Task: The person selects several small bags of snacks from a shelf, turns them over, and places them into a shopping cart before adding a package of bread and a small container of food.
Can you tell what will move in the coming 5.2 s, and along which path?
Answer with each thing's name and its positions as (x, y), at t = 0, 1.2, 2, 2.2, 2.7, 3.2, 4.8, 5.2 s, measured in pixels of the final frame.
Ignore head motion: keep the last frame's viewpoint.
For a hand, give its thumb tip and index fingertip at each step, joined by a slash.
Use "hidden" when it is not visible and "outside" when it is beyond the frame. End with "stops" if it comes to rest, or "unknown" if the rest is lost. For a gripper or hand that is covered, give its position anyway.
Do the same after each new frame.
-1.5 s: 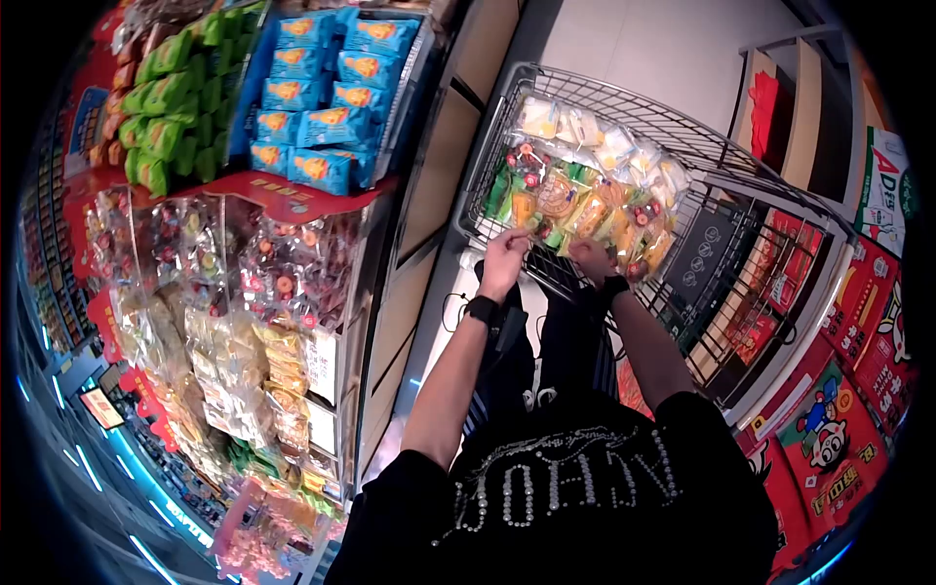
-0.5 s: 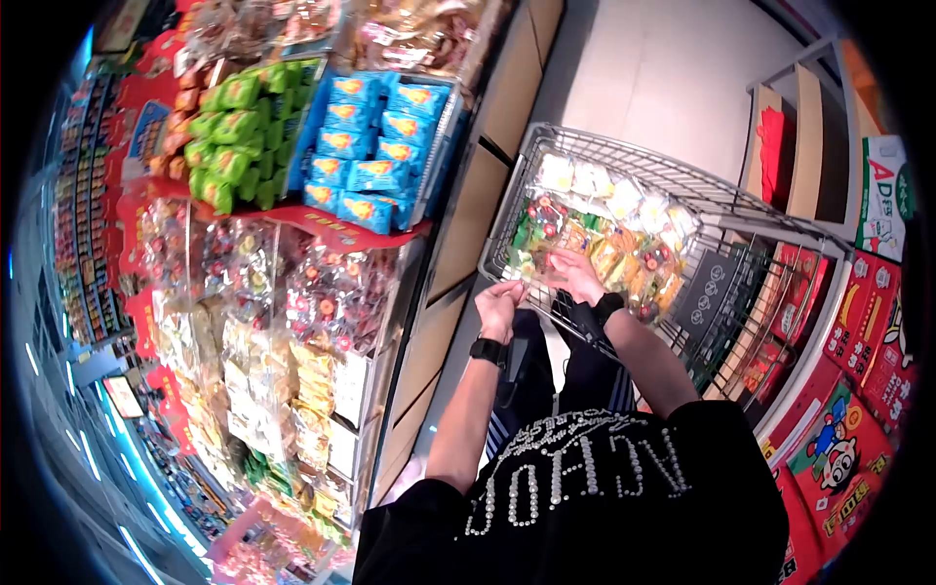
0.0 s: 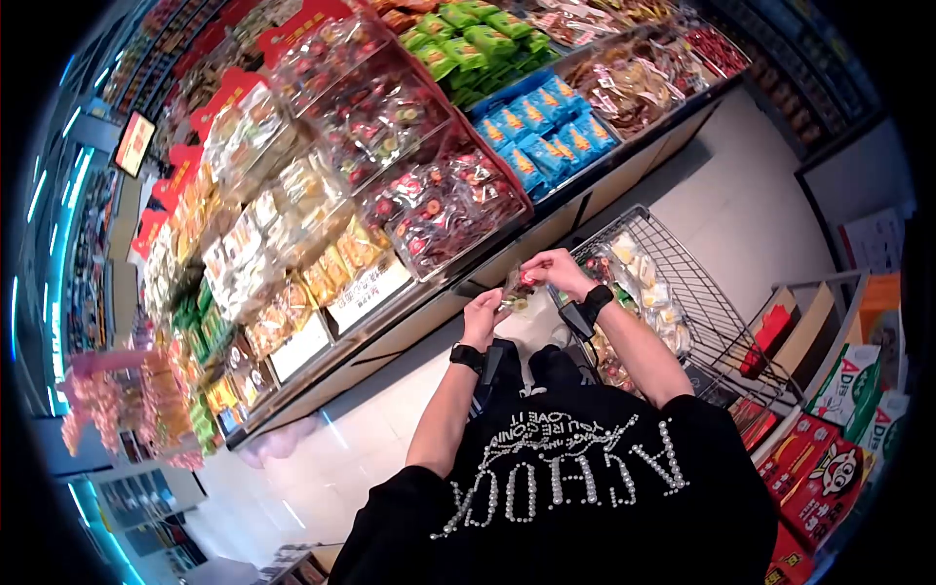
clear snack packet with green label: (519, 288) (519, 273) (375, 166) (375, 127) (397, 115) stops
clear snack packet with orange label: hidden hidden hidden hidden hidden hidden (643, 325) (577, 304)
left hand: (497, 290)/(502, 287) (489, 283)/(495, 275) (356, 177)/(363, 176) (351, 139)/(349, 128) (370, 126)/(369, 115) (477, 203)/(484, 199) (600, 314)/(599, 313) (571, 303)/(568, 298)
right hand: (529, 269)/(525, 266) (512, 240)/(510, 242) (374, 168)/(377, 152) (370, 119)/(374, 104) (402, 107)/(401, 102) (543, 238)/(537, 236) (646, 320)/(649, 318) (604, 286)/(593, 283)

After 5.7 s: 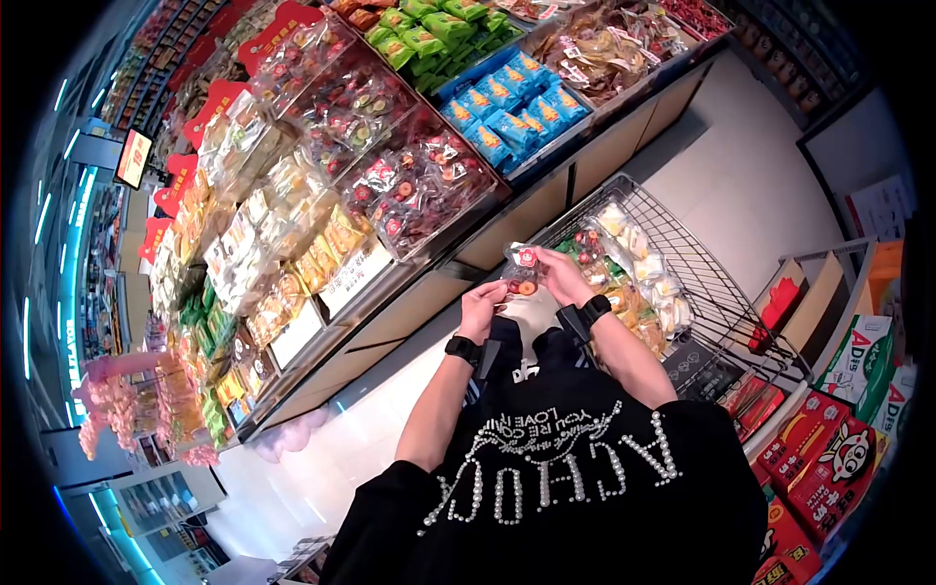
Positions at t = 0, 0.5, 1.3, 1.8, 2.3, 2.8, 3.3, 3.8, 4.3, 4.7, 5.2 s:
clear snack packet with orange label: (522, 272) (527, 270) (504, 267) (438, 171) (427, 155) stops
clear snack packet with green label: hidden hidden hidden hidden hidden hidden (625, 354) (606, 372) (618, 364) (603, 280) (532, 259)
left hand: (503, 282)/(506, 278) (506, 280)/(510, 277) (481, 277)/(483, 273) (410, 194)/(408, 186) (399, 190)/(403, 183) (465, 227)/(472, 223) (565, 289)/(570, 289) (580, 292)/(583, 293) (580, 292)/(582, 294) (573, 272)/(577, 272) (514, 236)/(524, 239)
right hand: (541, 245)/(527, 246) (548, 244)/(533, 245) (510, 241)/(501, 241) (431, 176)/(432, 147) (418, 149)/(414, 129) (518, 229)/(513, 223) (616, 351)/(613, 350) (613, 362)/(620, 372) (629, 357)/(628, 363) (612, 290)/(615, 289) (540, 275)/(538, 271)

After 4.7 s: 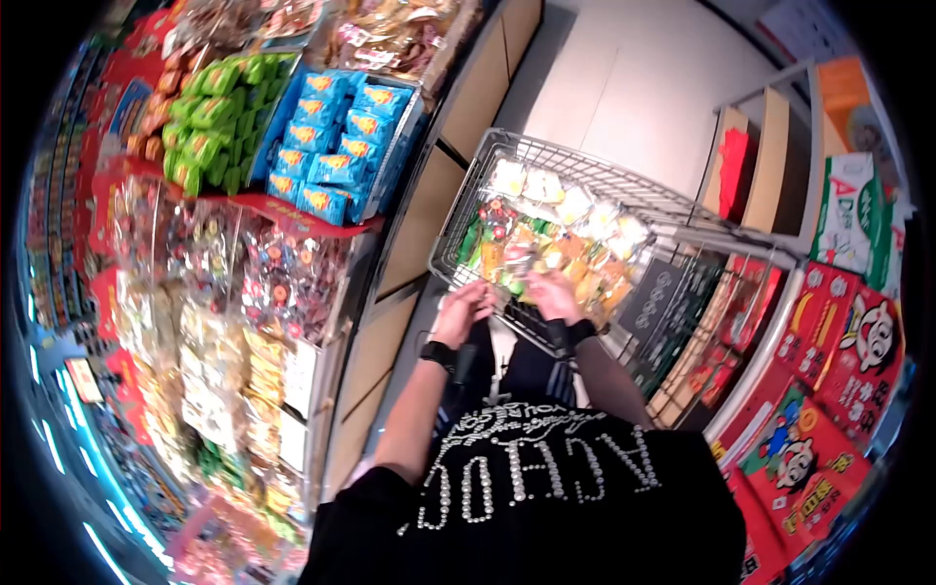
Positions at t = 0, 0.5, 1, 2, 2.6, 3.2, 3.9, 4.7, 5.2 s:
clear snack packet with green label: (519, 269) (420, 312) (398, 328) (257, 313) (179, 289) (175, 283) hidden hidden hidden
clear snack packet with green label: hidden hidden hidden hidden hidden hidden (566, 299) (511, 269) (418, 298)
left hand: (478, 286)/(484, 280) (389, 300)/(401, 295) (371, 312)/(380, 301) (246, 306)/(249, 298) (188, 305)/(182, 299) (298, 275)/(306, 266) (487, 292)/(491, 288) (485, 284)/(489, 280) (393, 298)/(404, 297)
right hand: (534, 274)/(538, 269) (439, 318)/(437, 312) (427, 318)/(417, 324) (261, 308)/(261, 293) (181, 269)/(180, 253) (358, 278)/(355, 280) (567, 303)/(579, 294) (525, 262)/(522, 258) (436, 284)/(431, 279)

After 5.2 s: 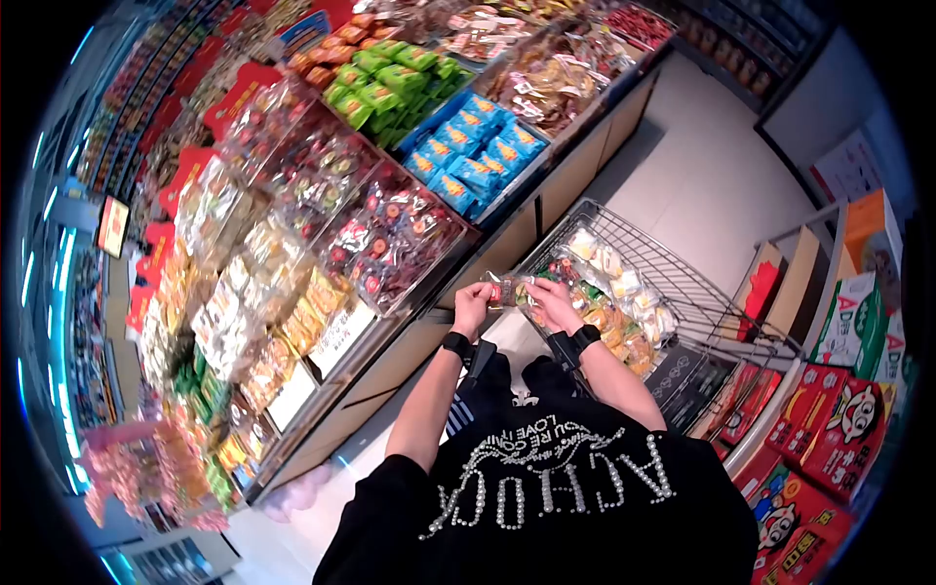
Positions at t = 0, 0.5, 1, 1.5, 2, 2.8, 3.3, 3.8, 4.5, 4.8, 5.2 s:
clear snack packet with green label: (507, 291) (483, 299) (492, 283) (487, 284) (419, 273) (313, 161) (323, 163) hidden hidden hidden hidden
left hand: (491, 281)/(498, 285) (468, 274)/(470, 275) (463, 258)/(471, 258) (457, 260)/(467, 260) (391, 255)/(397, 256) (315, 175)/(306, 167) (369, 215)/(375, 211) (512, 277)/(518, 276) (531, 298)/(533, 294) (526, 300)/(526, 295) (512, 306)/(515, 304)
right hand: (531, 282)/(527, 278) (508, 301)/(512, 297) (514, 301)/(513, 295) (509, 300)/(507, 293) (439, 278)/(438, 276) (329, 152)/(333, 149) (411, 217)/(406, 217) (600, 341)/(596, 333) (572, 267)/(575, 267) (558, 262)/(561, 262) (562, 292)/(568, 298)

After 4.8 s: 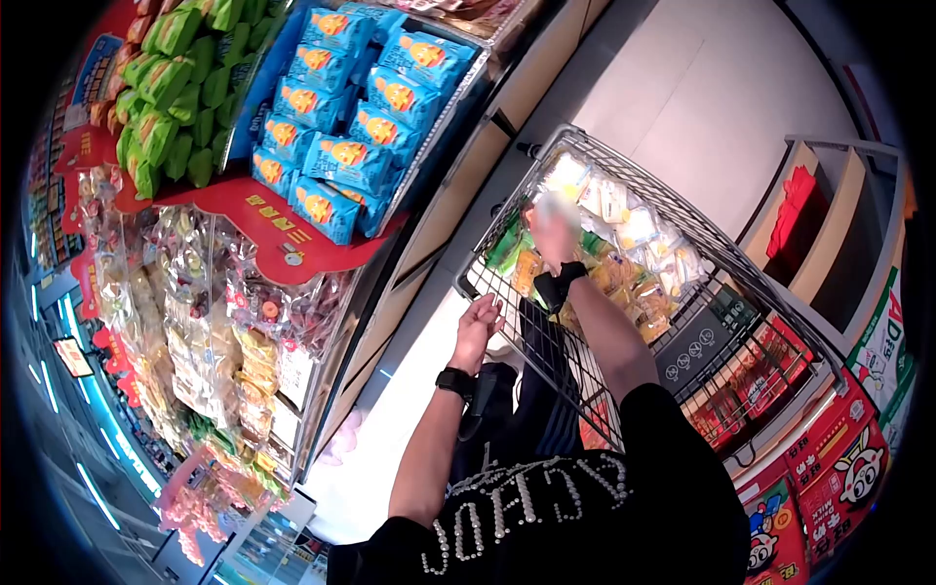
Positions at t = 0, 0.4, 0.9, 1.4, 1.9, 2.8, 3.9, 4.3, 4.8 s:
clear snack packet with orange label: (538, 222) (545, 275) (382, 411) (291, 448) (298, 435) (300, 407) (255, 296) hidden hidden
left hand: (492, 307)/(494, 293) (476, 314)/(481, 304) (389, 345)/(398, 338) (296, 392)/(303, 387) (286, 387)/(289, 384) (277, 375)/(276, 371) (249, 340)/(251, 322) (406, 353)/(417, 343) (474, 308)/(479, 297)
right hand: (538, 217)/(543, 214) (547, 276)/(555, 284) (425, 378)/(425, 373) (333, 412)/(335, 403) (333, 408)/(336, 403) (330, 404)/(333, 400) (266, 299)/(271, 294) (505, 347)/(498, 338) (554, 272)/(555, 269)

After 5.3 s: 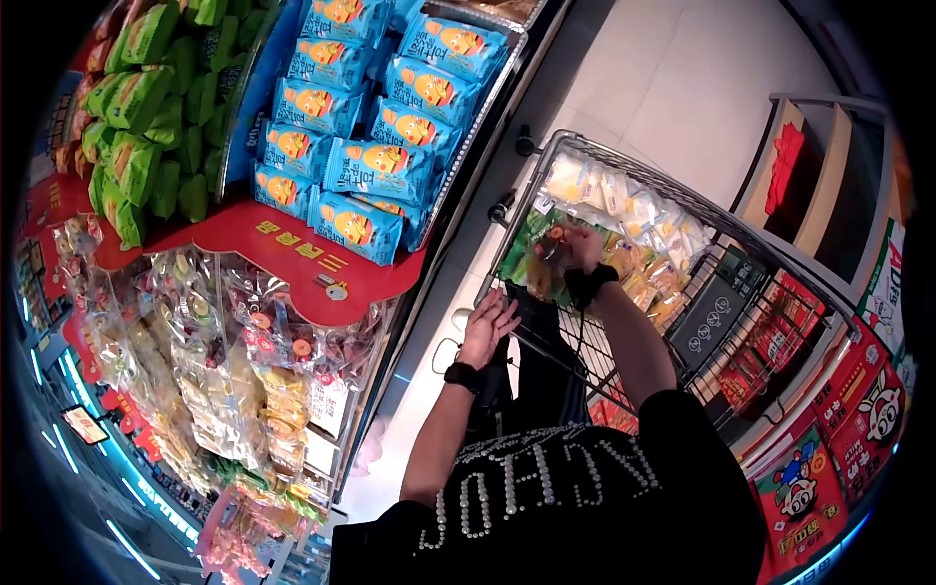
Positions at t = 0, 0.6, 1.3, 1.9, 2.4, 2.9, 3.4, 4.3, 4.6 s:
clear snack packet with orange label: (550, 241) (548, 316) (412, 464) (376, 494) (371, 488) (325, 443) (276, 345) hidden hidden
left hand: (497, 302)/(498, 287) (470, 333)/(469, 318) (388, 457)/(389, 451) (349, 483)/(350, 479) (343, 476)/(345, 471) (300, 439)/(298, 424) (262, 374)/(252, 339) (380, 453)/(384, 446) (374, 460)/(378, 451)
right hand: (566, 229)/(565, 228) (569, 316)/(568, 319) (436, 456)/(436, 451) (402, 488)/(401, 483) (399, 482)/(398, 476) (354, 434)/(353, 417) (294, 277)/(296, 280) (538, 414)/(531, 414) (544, 422)/(535, 420)

